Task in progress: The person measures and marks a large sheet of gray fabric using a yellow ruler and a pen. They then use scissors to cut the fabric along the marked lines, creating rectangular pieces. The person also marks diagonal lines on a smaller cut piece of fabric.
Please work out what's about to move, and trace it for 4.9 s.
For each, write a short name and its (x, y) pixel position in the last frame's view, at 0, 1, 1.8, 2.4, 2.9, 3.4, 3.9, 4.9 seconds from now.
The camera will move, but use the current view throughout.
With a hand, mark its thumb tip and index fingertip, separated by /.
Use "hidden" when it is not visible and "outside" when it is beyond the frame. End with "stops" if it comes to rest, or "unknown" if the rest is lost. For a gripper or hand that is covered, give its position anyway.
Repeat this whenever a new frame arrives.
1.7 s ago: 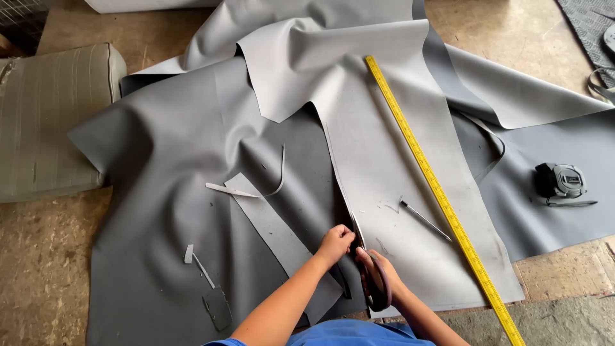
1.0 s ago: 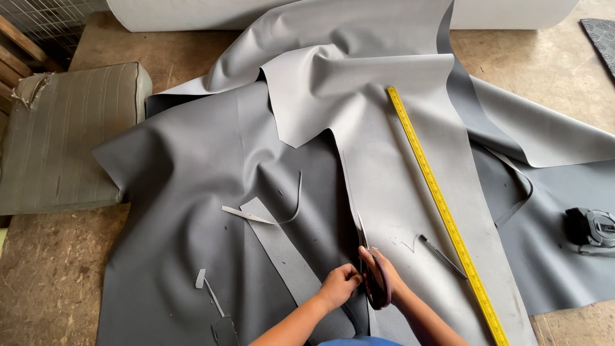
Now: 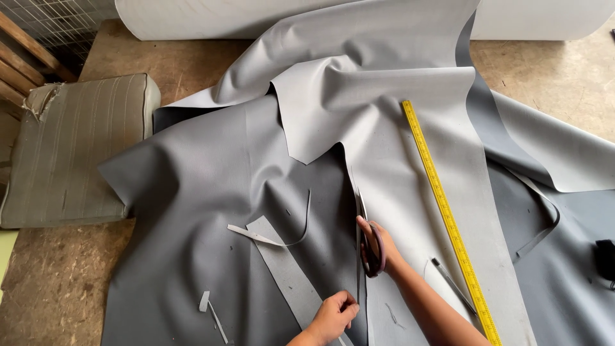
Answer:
scissors with maroon handles: (368, 234) (363, 190) (562, 290) stops
long yellow ruler: (456, 240) (456, 240) (455, 243) outside (596, 251) (583, 303) outside outside
black and silver pen: (454, 285) (454, 285) (454, 285) (454, 285) (454, 285) (454, 285) (454, 285) (500, 266)
large gray fabric sheet: (404, 178) (404, 178) (395, 166) (407, 167) stops
long thin gray fabric strip: (358, 274) (339, 263) (309, 243) stops
left hand: (357, 306)/(356, 311) (319, 290)/(320, 292) outside/(356, 341) outside/(360, 339) (360, 345)/(355, 333) outside/(364, 331) outside/(366, 334) (376, 345)/(369, 340)
right hand: (358, 216)/(370, 237) (349, 174)/(356, 189) (471, 281)/(482, 274) outside outside unknown

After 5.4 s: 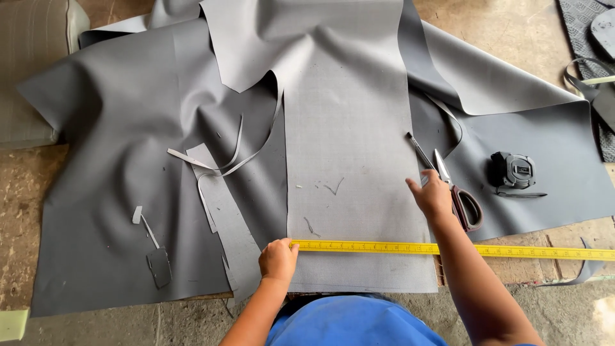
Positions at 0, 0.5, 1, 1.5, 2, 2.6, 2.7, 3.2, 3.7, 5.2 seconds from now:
long yellow ruler: (469, 250) (466, 248) (466, 247) (463, 246) (456, 201) (437, 144) (435, 143) (435, 138) (438, 137) (383, 240)
black and silver pen: (422, 156) (420, 187) (417, 225) (418, 220) (447, 208) (393, 102) (393, 100) (389, 93) (393, 89) outside
left hand: (293, 245)/(291, 241) (291, 246)/(286, 240) (290, 245)/(286, 242) (290, 245)/(287, 242) (294, 189)/(290, 185) (291, 149)/(285, 141) (290, 149)/(286, 142) (291, 149)/(284, 142) (291, 149)/(284, 142) (370, 218)/(370, 186)
right hand: (410, 179)/(422, 174) (413, 201)/(414, 198) (390, 228)/(399, 234) (395, 229)/(403, 236) (436, 202)/(436, 202) (400, 146)/(398, 136) (400, 142)/(398, 136) (387, 131)/(384, 132) (393, 129)/(389, 130) (364, 330)/(372, 340)

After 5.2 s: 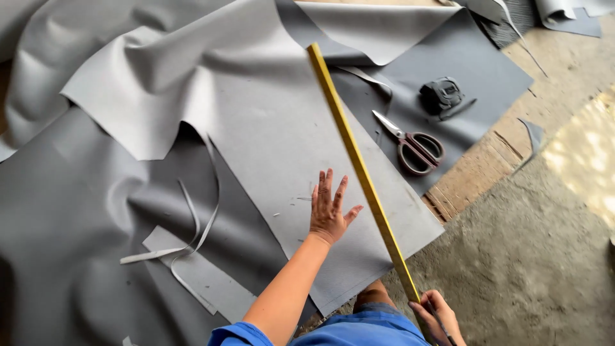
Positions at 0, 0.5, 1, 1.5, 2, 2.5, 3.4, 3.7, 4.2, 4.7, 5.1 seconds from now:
long yellow ruler: (377, 210) (370, 225) (373, 235) (377, 243) (378, 235) (364, 213) (364, 211) (368, 212) (374, 223) (417, 170) (358, 86)
black and silver pen: (442, 327) (448, 317) (458, 330) outside (460, 276) (350, 122) (321, 114) (328, 127) (390, 145) (461, 167) (387, 60)
left hand: (361, 205)/(344, 176) (359, 202)/(345, 174) (361, 205)/(345, 172) (362, 208)/(344, 174) (364, 207)/(341, 172) (364, 208)/(337, 168) (368, 210)/(340, 166) (370, 207)/(342, 166) (368, 211)/(338, 172) (291, 165)/(260, 151) (262, 152)/(236, 142)
right hand: (410, 300)/(422, 304) (413, 297)/(428, 299) (423, 312)/(440, 315) (428, 326)/(446, 327) (443, 254)/(441, 246) (330, 107)/(327, 110) (307, 96)/(304, 101) (313, 111)/(319, 119) unknown

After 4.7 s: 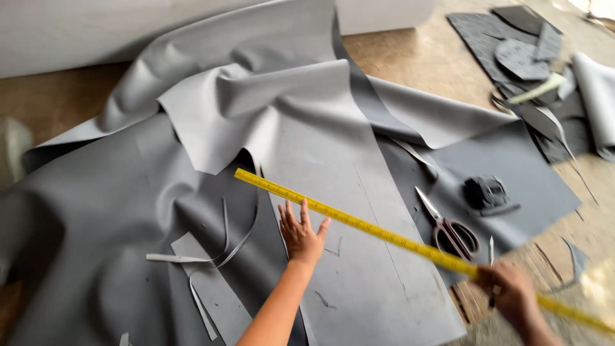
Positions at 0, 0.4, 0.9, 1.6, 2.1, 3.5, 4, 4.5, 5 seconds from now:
scissors with maroon handles: (446, 227) (446, 227) (446, 227) (446, 227) hidden (432, 224) (479, 334) outside outside
long yellow ruler: (442, 259) (403, 155) (385, 160) (373, 152) (368, 155) (495, 166) stops
black and silver pen: (492, 271) (436, 144) (428, 149) (410, 130) (286, 181) (456, 160) stops
large gray fabric sheet: (312, 154) (312, 154) (312, 154) (312, 154) (312, 154) (312, 154) (308, 155) (314, 159) (314, 167)
left hand: (329, 220)/(304, 199) (303, 199)/(284, 184) (297, 187)/(290, 176) (293, 191)/(290, 182) (291, 191)/(289, 182) outside/(416, 312) (398, 319)/(410, 303) (415, 331)/(418, 335) (429, 343)/outside
right hand: (476, 280)/(477, 273) (429, 153)/(425, 143) (422, 152)/(416, 142) (397, 123)/(391, 124) (280, 169)/(286, 174) (437, 244)/(443, 219) outside/(473, 345) outside outside

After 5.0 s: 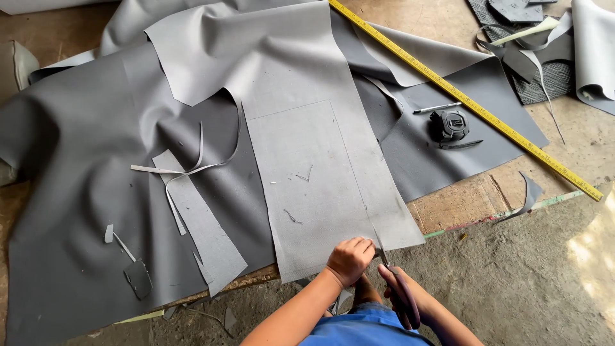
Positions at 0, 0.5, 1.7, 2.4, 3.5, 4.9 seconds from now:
scissors with maroon handles: (394, 281) (392, 265) (382, 237) (372, 206) (352, 164) (353, 128)
large gray fabric sheet: (288, 96) (289, 89) (288, 96) (288, 98) (280, 98) (274, 93)
left hand: (370, 244)/(371, 248) (374, 253)/(376, 252) (374, 263)/(375, 267) (369, 274)/(377, 273) (356, 287)/(361, 283) (334, 163)/(322, 161)
right hand: (380, 265)/(385, 283) (379, 252)/(379, 265) (370, 225)/(380, 235) (373, 234)/(360, 188) (346, 160)/(347, 163) (343, 138)/(355, 144)

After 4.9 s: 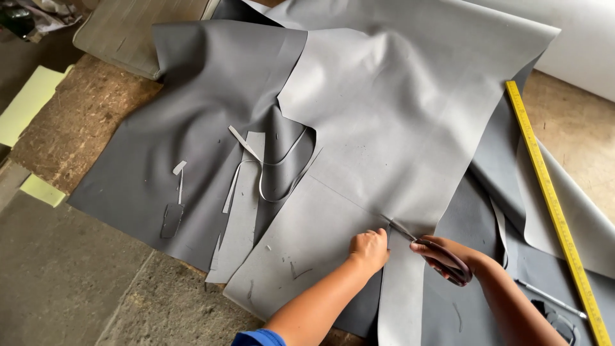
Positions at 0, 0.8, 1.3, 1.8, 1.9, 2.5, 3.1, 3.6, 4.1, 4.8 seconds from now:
scissors with maroon handles: (430, 250) (421, 238) (395, 228) (371, 217) (364, 215) (339, 205) (416, 254) (398, 281) stops
large gray fabric sheet: (384, 139) (380, 136) (382, 135) (385, 132) (382, 131) (380, 125) stops
rectangular gray fabric piece: (303, 252) (303, 255) (306, 257) (309, 262) (308, 262) (311, 263) (298, 282) outside outside outside
left hand: (386, 251)/(377, 240) (376, 248)/(377, 249) (375, 253)/(379, 244) (373, 257)/(377, 254) (373, 258)/(376, 253) (376, 275)/(381, 271) (335, 298)/(318, 305) (92, 295)/(102, 281) outside outside
right hand: (411, 247)/(420, 258) (405, 242)/(411, 247) (380, 230)/(393, 237) (356, 218)/(372, 226) (349, 215)/(362, 225) (323, 207)/(340, 212) (405, 250)/(424, 230) (241, 308)/(248, 239) (168, 288)/(179, 308) outside

